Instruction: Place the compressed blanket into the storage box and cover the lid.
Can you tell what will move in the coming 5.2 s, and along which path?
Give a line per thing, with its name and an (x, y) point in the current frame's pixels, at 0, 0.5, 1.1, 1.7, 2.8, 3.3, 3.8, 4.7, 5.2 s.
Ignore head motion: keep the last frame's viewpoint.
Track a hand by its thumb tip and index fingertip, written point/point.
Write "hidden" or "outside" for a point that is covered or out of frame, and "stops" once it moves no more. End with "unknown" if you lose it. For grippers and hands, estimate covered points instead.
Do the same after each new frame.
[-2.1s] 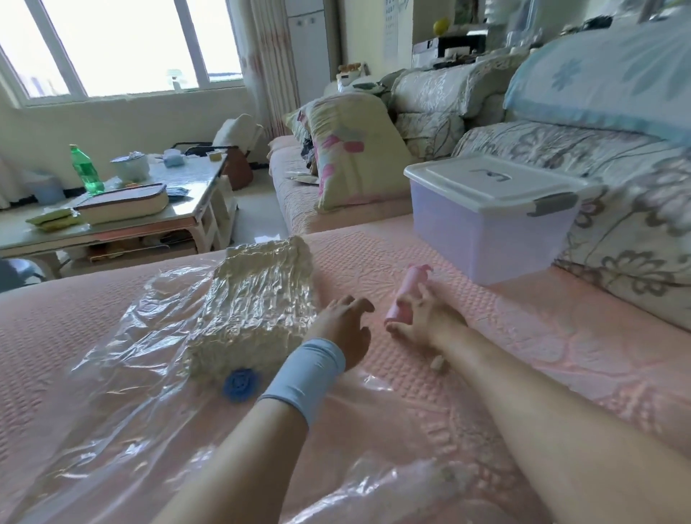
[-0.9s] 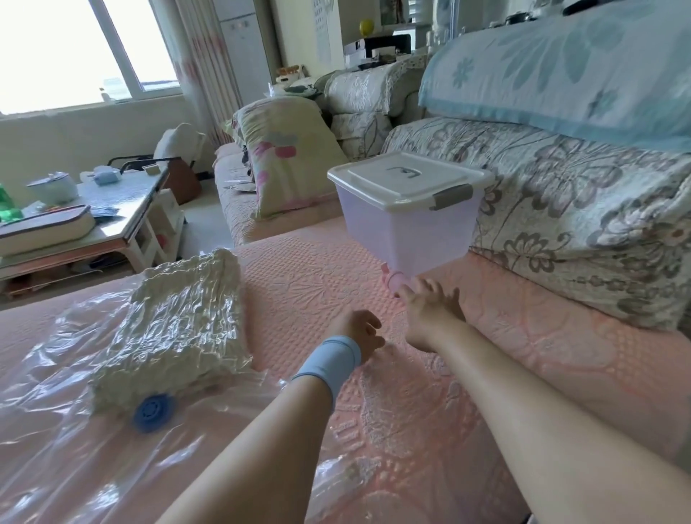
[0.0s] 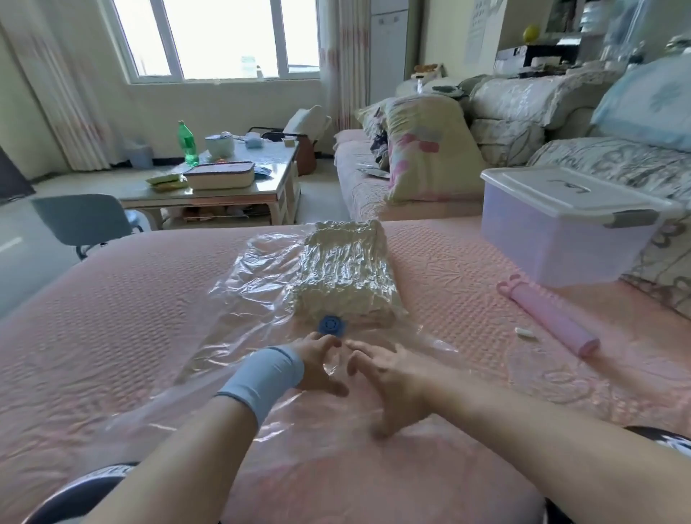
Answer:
clear vacuum bag with cream blanket: (340, 292) (338, 277) (339, 274) (341, 278) (335, 272) (341, 277) (346, 279) (337, 257) (267, 274)
left hand: (348, 393)/(340, 341) (293, 309)/(317, 272) (325, 300)/(330, 274) (335, 281)/(322, 267) (232, 346)/(259, 293) (248, 361)/(271, 334) (357, 289)/(345, 270) (337, 289)/(326, 273) (253, 211)/(230, 208)
right hand: (374, 431)/(351, 370) (363, 308)/(364, 284) (399, 254)/(402, 227) (358, 289)/(363, 266) (303, 327)/(301, 278) (337, 329)/(316, 295) (384, 284)/(381, 258) (358, 242)/(392, 235) (290, 312)/(285, 276)

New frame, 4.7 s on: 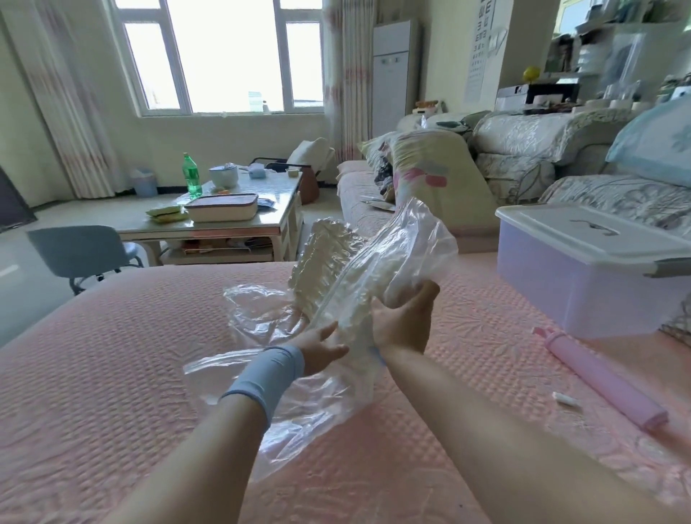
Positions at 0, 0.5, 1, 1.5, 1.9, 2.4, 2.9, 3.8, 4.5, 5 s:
clear vacuum bag with cream blanket: (345, 303) (275, 325) (277, 347) (327, 375) (343, 399) (366, 454) (366, 417) stops
translucent purple storage box: (592, 283) (592, 283) (592, 283) (592, 283) (592, 283) (592, 283) (654, 262) (494, 263) (428, 320) (424, 330)
white box lid with gray handle: (596, 231) (596, 231) (596, 231) (596, 231) (596, 231) (596, 231) (667, 214) (505, 213) (404, 239) (404, 250)
left hand: (347, 345)/(334, 323) (254, 270)/(228, 258) (223, 358)/(200, 308) (289, 352)/(282, 351) (319, 371)/(298, 337) (344, 356)/(315, 361) (503, 261)/(488, 253) (440, 274)/(434, 232) (407, 291)/(392, 280) (401, 301)/(379, 254)
right hand: (372, 293)/(411, 286) (294, 378)/(289, 338) (306, 397)/(302, 351) (314, 399)/(298, 404) (350, 362)/(357, 340) (369, 394)/(369, 355) (562, 268)/(561, 247) (458, 270)/(448, 255) (421, 285)/(411, 274) (450, 265)/(450, 239)

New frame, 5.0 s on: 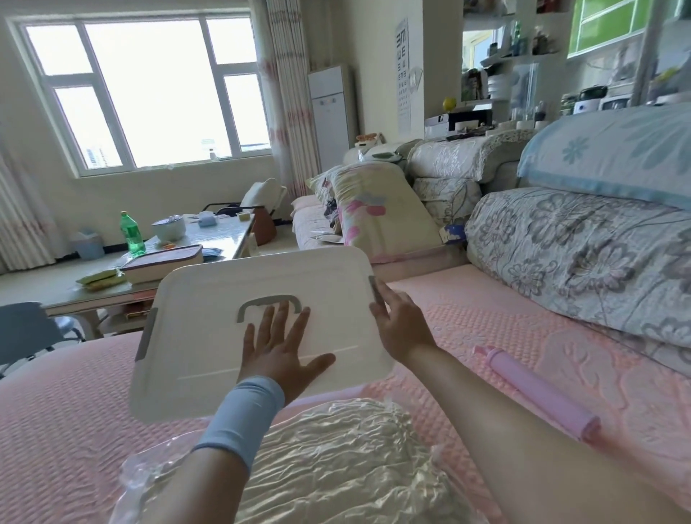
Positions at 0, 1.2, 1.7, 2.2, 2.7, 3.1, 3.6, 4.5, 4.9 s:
translucent purple storage box: (318, 398) (244, 433) (228, 451) (179, 471) (229, 413) (255, 384) (258, 350) stops
white box lid with gray handle: (262, 326) (251, 336) (234, 351) (230, 353) (251, 322) (253, 307) (247, 293) (493, 326) (465, 353)
left hand: (328, 350)/(303, 303) (246, 359)/(211, 318) (133, 369)/(124, 346) (113, 381)/(120, 375) (202, 352)/(188, 322) (235, 349)/(229, 320) (221, 308)/(221, 294) (362, 337)/(364, 299) (345, 369)/(350, 355)
right hand: (374, 304)/(373, 277) (298, 346)/(305, 297) (231, 444)/(228, 346) (235, 450)/(230, 356) (288, 392)/(277, 319) (299, 347)/(300, 322) (298, 315)/(297, 296) (457, 323)/(437, 297) (403, 371)/(395, 352)

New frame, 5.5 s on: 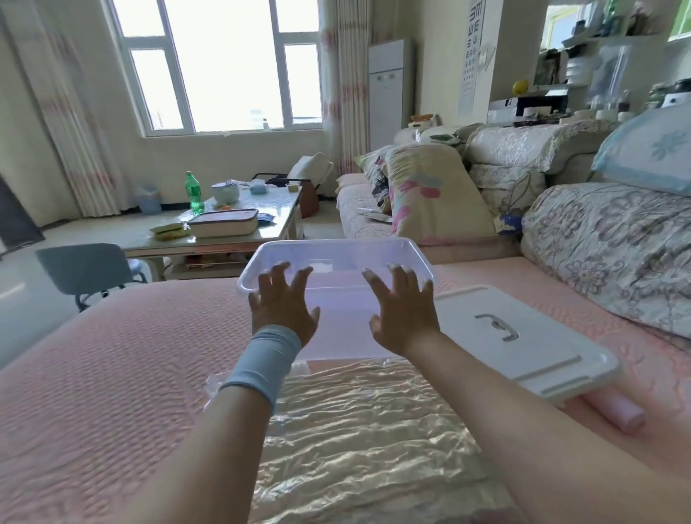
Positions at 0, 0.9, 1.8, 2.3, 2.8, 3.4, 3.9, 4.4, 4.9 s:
clear vacuum bag with cream blanket: (362, 448) (350, 464) (378, 428) (400, 392) (394, 463) (385, 455) (373, 444) (384, 380) (361, 227)
left hand: (319, 306)/(307, 268) (265, 413)/(217, 381) (265, 360)/(254, 305) (227, 363)/(217, 293) (248, 458)/(262, 430) outside/(318, 463) outside/(315, 452) (309, 496)/(309, 419) (305, 268)/(310, 231)
right hand: (378, 318)/(370, 276) (279, 423)/(284, 377) (314, 401)/(284, 276) (269, 361)/(256, 314) outside/(308, 422) outside/(335, 479) outside/(367, 451) (419, 468)/(374, 395) (385, 247)/(351, 210)

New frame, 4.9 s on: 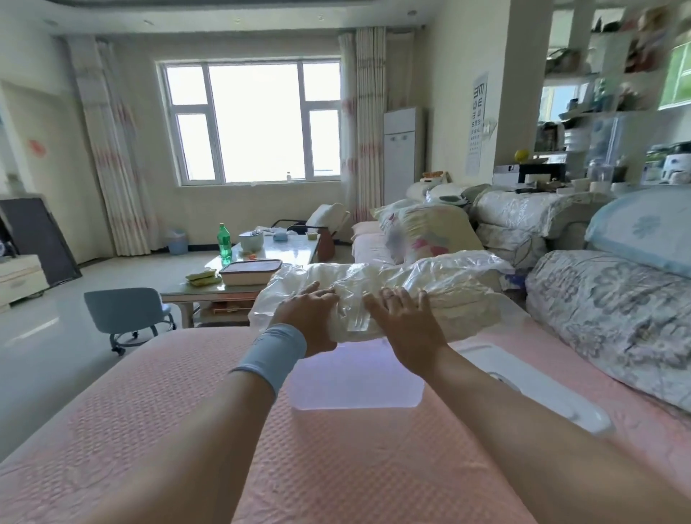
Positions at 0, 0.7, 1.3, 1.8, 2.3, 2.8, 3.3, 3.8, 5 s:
clear vacuum bag with cream blanket: (378, 297) (363, 297) (357, 305) (364, 316) (361, 324) (364, 314) (355, 341) (349, 360) (348, 354)
left hand: (335, 337)/(339, 306) (330, 336)/(334, 300) (321, 299)/(328, 289) (334, 333)/(339, 296) (341, 326)/(341, 301) (391, 308)/(392, 287) (384, 342)/(385, 317) (383, 344)/(385, 333) (327, 374)/(336, 339)
right hand: (397, 321)/(371, 291) (364, 333)/(357, 297) (382, 315)/(374, 289) (389, 323)/(380, 287) (387, 325)/(377, 296) (396, 318)/(397, 284) (392, 351)/(392, 311) (388, 376)/(389, 337) (349, 371)/(351, 335)

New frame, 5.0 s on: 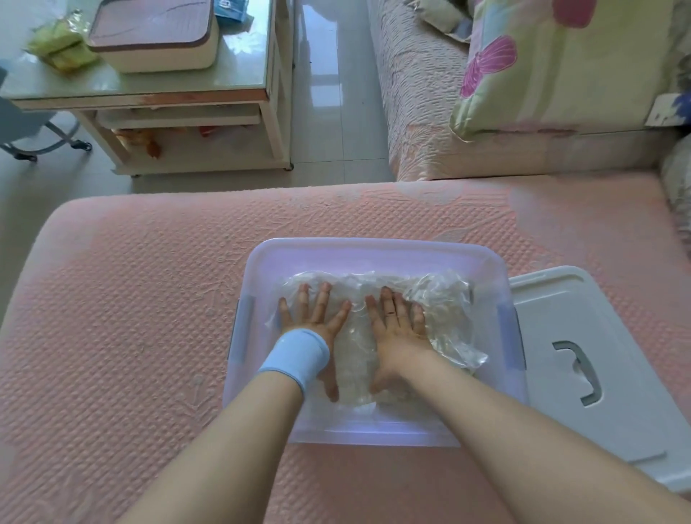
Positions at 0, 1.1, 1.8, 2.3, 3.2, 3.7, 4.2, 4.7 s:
pink hand air pump: hidden hidden (671, 514) (671, 514) (671, 514) (653, 466) (636, 445) (622, 361)
white box lid with gray handle: (583, 375) (583, 375) (583, 375) (583, 375) (567, 329) (564, 283) stops
left hand: (338, 392)/(346, 296) (412, 348)/(425, 292) (335, 399)/(326, 320) (465, 338)/(466, 317) (633, 484)/(623, 403) (618, 450)/(620, 433) (607, 478)/(603, 468) (513, 366)/(524, 354)
right hand: (371, 384)/(372, 295) (438, 362)/(449, 282) (350, 387)/(349, 329) (493, 363)/(470, 334) (651, 432)/(630, 387) (636, 451)/(655, 418) (642, 470)/(645, 421) (614, 388)/(615, 338)

